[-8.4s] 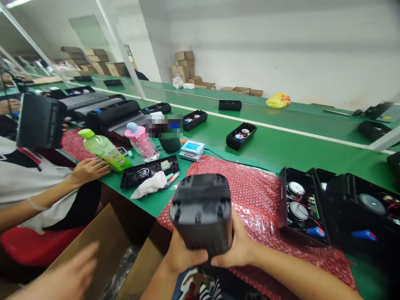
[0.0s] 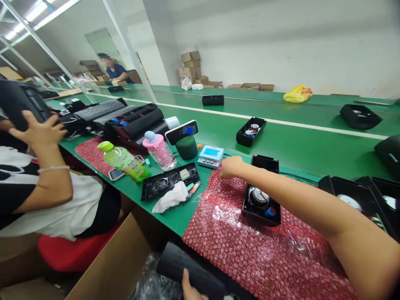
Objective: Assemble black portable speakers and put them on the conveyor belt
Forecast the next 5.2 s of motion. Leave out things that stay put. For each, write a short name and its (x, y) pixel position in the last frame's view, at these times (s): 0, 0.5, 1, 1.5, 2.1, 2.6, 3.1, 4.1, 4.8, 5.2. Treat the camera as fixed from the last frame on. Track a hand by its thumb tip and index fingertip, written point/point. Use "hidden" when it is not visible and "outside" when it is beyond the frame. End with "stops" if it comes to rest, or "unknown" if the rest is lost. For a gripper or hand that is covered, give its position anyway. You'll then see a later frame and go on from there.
open black speaker base with drivers: (262, 193) (262, 193) (262, 193) (262, 193) (262, 193) (262, 193) (262, 193) (257, 185) (256, 186) (259, 189)
curved black speaker cover: (189, 273) outside outside outside (161, 298) (210, 250) (225, 204) (221, 204) stops
curved black speaker cover: (189, 270) (197, 286) outside (183, 285) (230, 190) (335, 153) (307, 231) (296, 265) stops
left hand: (186, 269)/(191, 263) (186, 280)/(196, 265) outside outside/(163, 281) outside/(183, 234) (193, 239)/(210, 236) (221, 196)/(218, 197) (271, 216)/(257, 196) (264, 215)/(256, 197) (271, 220)/(266, 204)
right hand: (220, 177)/(224, 170) outside/(179, 278) outside/(150, 296) unknown

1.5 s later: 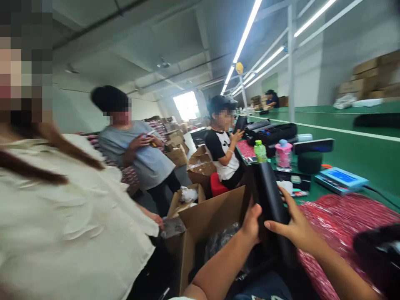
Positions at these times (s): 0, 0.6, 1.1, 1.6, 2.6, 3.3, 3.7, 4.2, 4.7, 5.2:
open black speaker base with drivers: (380, 254) (380, 254) (380, 254) (380, 254) outside outside outside outside outside outside
curved black speaker cover: (262, 210) (269, 191) (294, 219) (329, 212) (324, 209) stops
curved black speaker cover: (273, 208) (341, 194) outside outside outside stops
left hand: (256, 203)/(268, 194) (252, 182)/(283, 189) (285, 205)/(298, 220) (328, 206)/(324, 208) outside/(395, 233) (395, 258)/(389, 232) outside outside outside outside

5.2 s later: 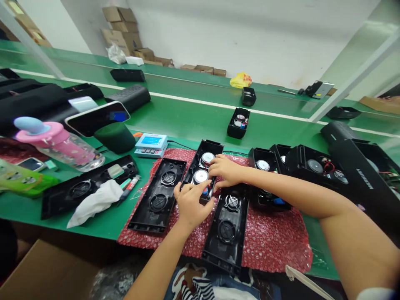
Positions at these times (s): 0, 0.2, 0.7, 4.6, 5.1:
open black speaker base with drivers: (267, 177) (267, 177) (271, 181) (243, 190) (244, 192)
curved black speaker cover: (227, 225) (227, 225) (227, 225) hidden (243, 224)
right hand: (212, 190)/(210, 181) (213, 189)/(211, 182) (254, 174)/(257, 171) (251, 209)/(250, 199) (267, 259)/(244, 195)

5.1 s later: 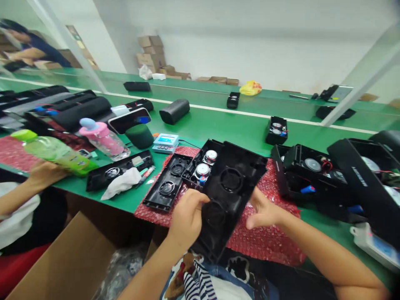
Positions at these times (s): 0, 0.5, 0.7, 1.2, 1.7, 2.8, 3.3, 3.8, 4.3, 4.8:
open black speaker base with drivers: (204, 165) (204, 165) (204, 165) (204, 165) (204, 165) (204, 165) (207, 164) (227, 162) (200, 165) (197, 172)
open black speaker base with drivers: (239, 182) (238, 181) (237, 193) (236, 192) (237, 192) (241, 191) stops
curved black speaker cover: (169, 182) (169, 182) (169, 182) (169, 182) (169, 182) (169, 180) (146, 165) (204, 160) (197, 125) (205, 163)
curved black speaker cover: (227, 198) (239, 184) (242, 180) stops
left hand: (200, 200)/(209, 203) (227, 210)/(209, 192) (233, 210)/(209, 189) (234, 212)/(208, 186) (234, 214)/(208, 186) (169, 204)/(146, 187) (145, 201)/(121, 186) (214, 208)/(202, 184) (206, 187)/(175, 168) (208, 191)/(173, 174)

